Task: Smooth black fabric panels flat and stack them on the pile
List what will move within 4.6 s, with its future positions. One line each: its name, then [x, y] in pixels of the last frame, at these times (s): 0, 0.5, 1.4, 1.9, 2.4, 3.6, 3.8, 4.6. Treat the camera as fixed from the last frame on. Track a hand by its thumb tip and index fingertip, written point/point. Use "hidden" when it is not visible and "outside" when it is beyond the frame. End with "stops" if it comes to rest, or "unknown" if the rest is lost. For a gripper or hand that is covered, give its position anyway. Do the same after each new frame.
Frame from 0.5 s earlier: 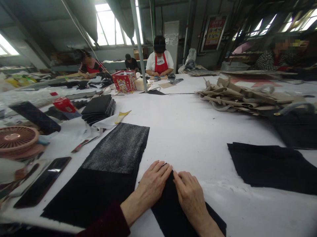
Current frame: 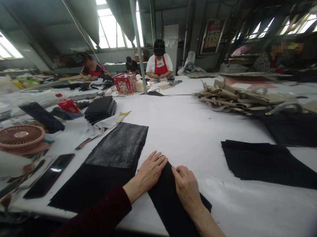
black fabric panel: [169, 197] [173, 202] [176, 205] [177, 206] [179, 207] [185, 210] [186, 210] [184, 208]
left hand: [163, 168]/[169, 160] [161, 171]/[172, 162] [164, 178]/[178, 170] [169, 181]/[182, 175] [172, 185]/[187, 180] [179, 196]/[198, 192] [179, 197]/[201, 196] [179, 197]/[202, 198]
right hand: [177, 173]/[172, 168] [183, 180]/[177, 174] [192, 192]/[185, 182] [197, 198]/[189, 187] [201, 203]/[194, 191] [215, 217]/[208, 203] [215, 218]/[208, 203] [228, 228]/[215, 212]

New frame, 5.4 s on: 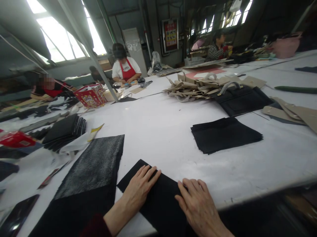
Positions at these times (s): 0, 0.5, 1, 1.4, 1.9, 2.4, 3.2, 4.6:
black fabric panel: [159, 199] [170, 187] [211, 164] [225, 134] [197, 135] stops
black fabric panel: [74, 212] hidden hidden hidden hidden [80, 221] [81, 221] [64, 219]
left hand: [143, 185]/[161, 172] [154, 179]/[156, 179] [187, 160]/[186, 164] [205, 128]/[206, 129] [168, 153]/[166, 151] [93, 201]/[96, 203] [86, 203]/[91, 203] [74, 207]/[80, 203]
right hand: [179, 193]/[175, 182] [175, 190]/[179, 178] [224, 164]/[217, 159] [232, 121]/[226, 120] unknown

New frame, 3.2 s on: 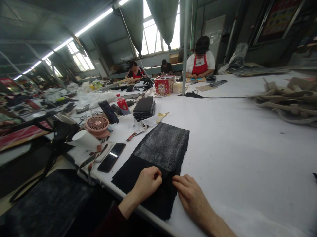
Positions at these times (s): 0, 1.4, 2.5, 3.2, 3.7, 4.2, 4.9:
black fabric panel: [146, 184] [148, 182] [216, 208] [215, 203] [214, 203] [215, 206] [222, 225]
left hand: [159, 177]/[162, 180] [173, 186]/[174, 184] [207, 180]/[219, 173] [205, 178]/[215, 173] [204, 177]/[213, 172] [205, 176]/[214, 169] [207, 184]/[218, 178]
right hand: [182, 189]/[171, 185] [196, 173]/[187, 179] [228, 191]/[219, 181] [228, 192]/[217, 181] [227, 192]/[217, 181] [226, 192]/[217, 182] [231, 197]/[221, 188]

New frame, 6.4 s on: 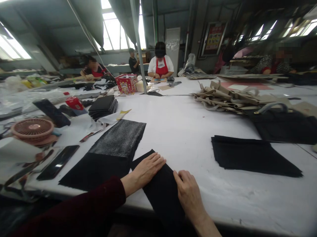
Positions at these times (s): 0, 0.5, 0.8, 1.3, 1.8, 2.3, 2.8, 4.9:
black fabric panel: [164, 190] [165, 188] [167, 189] [171, 191] [167, 190] [162, 188] [163, 187] [211, 174]
left hand: [158, 168]/[167, 161] [161, 171]/[171, 165] [161, 173]/[174, 169] [164, 177]/[178, 174] [168, 182]/[182, 177] [168, 182]/[184, 181] [168, 182]/[184, 180] [186, 165]/[187, 166]
right hand: [180, 180]/[173, 173] [183, 183]/[177, 176] [185, 186]/[179, 179] [189, 190]/[183, 181] [193, 194]/[185, 184] [195, 196]/[186, 185] [200, 203]/[190, 192] [223, 189]/[217, 186]

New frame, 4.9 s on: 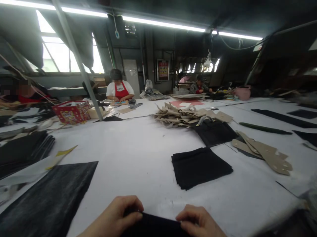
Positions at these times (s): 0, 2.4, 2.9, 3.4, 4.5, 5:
black fabric panel: [156, 228] hidden hidden [188, 167] stops
black fabric panel: hidden outside hidden hidden outside [133, 184]
left hand: [140, 216]/[142, 215] outside unknown
right hand: [183, 226]/[178, 224] outside outside [97, 216]/[91, 227] [110, 232]/[110, 234] [140, 162]/[142, 166]

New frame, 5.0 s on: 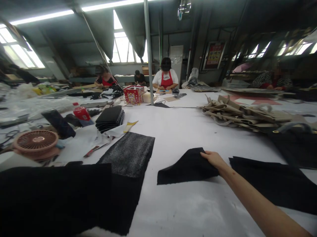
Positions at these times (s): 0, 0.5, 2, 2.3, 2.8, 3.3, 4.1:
black fabric panel: [188, 168] [194, 147] stops
black fabric panel: [137, 211] [101, 202] [176, 207] [176, 205] stops
right hand: [198, 151]/[199, 156] [207, 144]/[208, 141] [183, 185]/[178, 177] [182, 185]/[177, 178] stops

